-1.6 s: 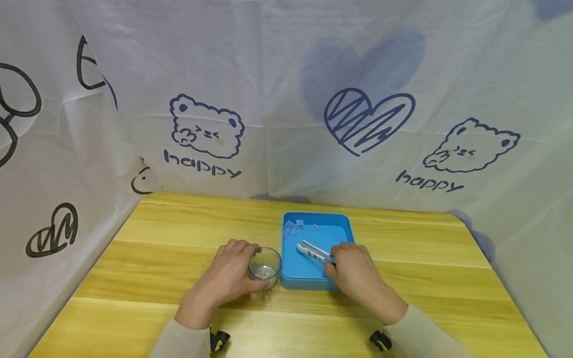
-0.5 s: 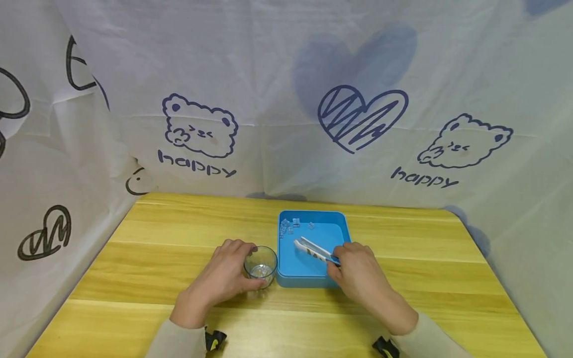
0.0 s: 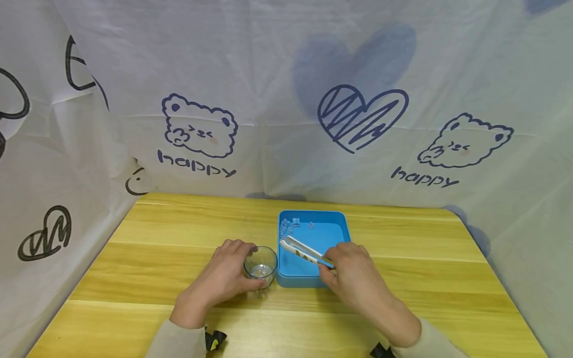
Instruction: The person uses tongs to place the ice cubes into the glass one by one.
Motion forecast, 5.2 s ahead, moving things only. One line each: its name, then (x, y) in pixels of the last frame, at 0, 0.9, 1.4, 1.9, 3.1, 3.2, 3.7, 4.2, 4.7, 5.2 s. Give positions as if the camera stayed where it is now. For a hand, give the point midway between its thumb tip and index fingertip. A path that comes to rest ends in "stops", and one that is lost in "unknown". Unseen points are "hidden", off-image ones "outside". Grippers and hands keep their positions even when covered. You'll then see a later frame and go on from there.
white and blue tongs: (306, 253) (290, 264) (281, 267) (280, 265) (280, 266) (285, 262) (312, 229) (323, 227) (316, 226) (314, 229)
clear ice cube: (286, 242) (268, 253) (258, 257) (258, 257) hidden hidden hidden hidden hidden hidden
right hand: (320, 263) (304, 271) (295, 274) (295, 274) (296, 272) (299, 269) (325, 243) (331, 237) (325, 236) (323, 237)

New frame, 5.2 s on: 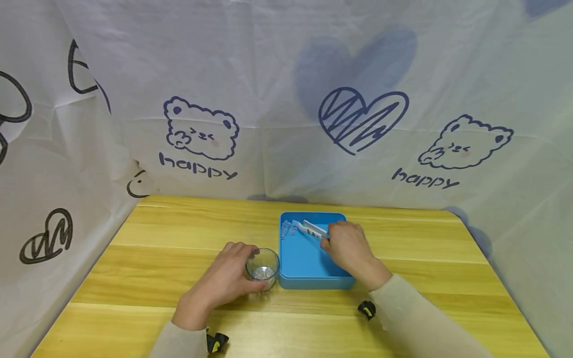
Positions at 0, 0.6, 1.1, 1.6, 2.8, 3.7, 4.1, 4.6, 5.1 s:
white and blue tongs: (315, 231) (307, 231) (314, 236) (307, 236) (316, 242) (289, 267) stops
clear ice cube: hidden hidden hidden (291, 231) (297, 233) (266, 255) stops
right hand: (325, 239) (317, 240) (323, 242) (317, 244) (326, 249) (303, 272) stops

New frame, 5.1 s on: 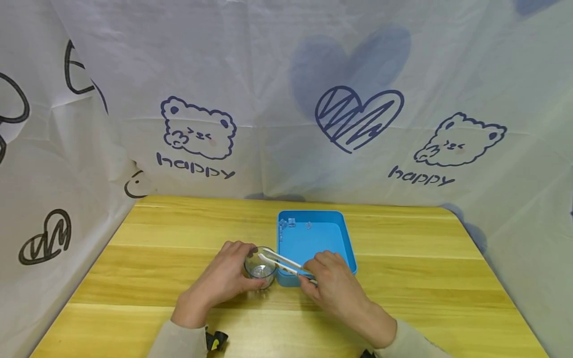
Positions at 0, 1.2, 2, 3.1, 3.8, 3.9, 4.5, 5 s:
white and blue tongs: (286, 264) (287, 264) (315, 226) (320, 231) (321, 230) (321, 230) (319, 232) (312, 235)
clear ice cube: (309, 226) (309, 226) (309, 226) (309, 226) (309, 226) (309, 226) (306, 225) (293, 224)
right hand: (299, 271) (300, 271) (326, 238) (330, 240) (331, 239) (331, 239) (329, 241) (323, 247)

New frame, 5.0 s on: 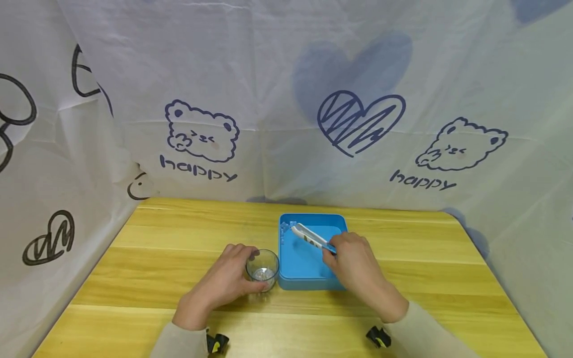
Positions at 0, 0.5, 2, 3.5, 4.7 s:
white and blue tongs: (313, 238) (300, 253) (282, 277) (282, 274) (309, 236)
clear ice cube: (295, 227) (279, 239) (259, 266) (260, 263) hidden
right hand: (325, 250) (312, 263) (295, 283) (297, 282) (319, 248)

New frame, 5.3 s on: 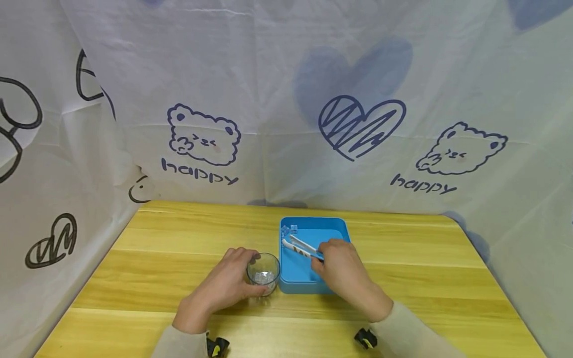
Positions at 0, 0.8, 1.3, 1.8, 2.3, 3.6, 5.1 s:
white and blue tongs: (304, 249) (302, 249) (307, 248) (305, 244) (303, 246) (298, 261) (286, 271)
clear ice cube: hidden hidden hidden (290, 235) (289, 238) (277, 249) (263, 259)
right hand: (314, 257) (310, 258) (317, 256) (316, 254) (314, 253) (310, 270) (299, 280)

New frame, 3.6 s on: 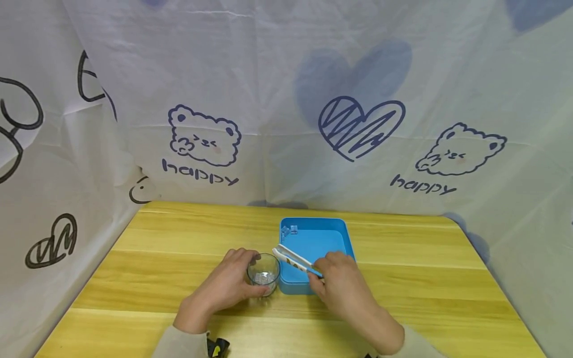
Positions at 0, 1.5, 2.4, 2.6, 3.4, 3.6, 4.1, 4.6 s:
white and blue tongs: (298, 262) (286, 271) (295, 267) (307, 250) (311, 232) (308, 232) (308, 236) (314, 240)
clear ice cube: (278, 250) (263, 259) hidden hidden hidden hidden hidden hidden
right hand: (310, 270) (299, 280) (308, 275) (320, 261) (322, 244) (317, 244) (315, 246) (322, 249)

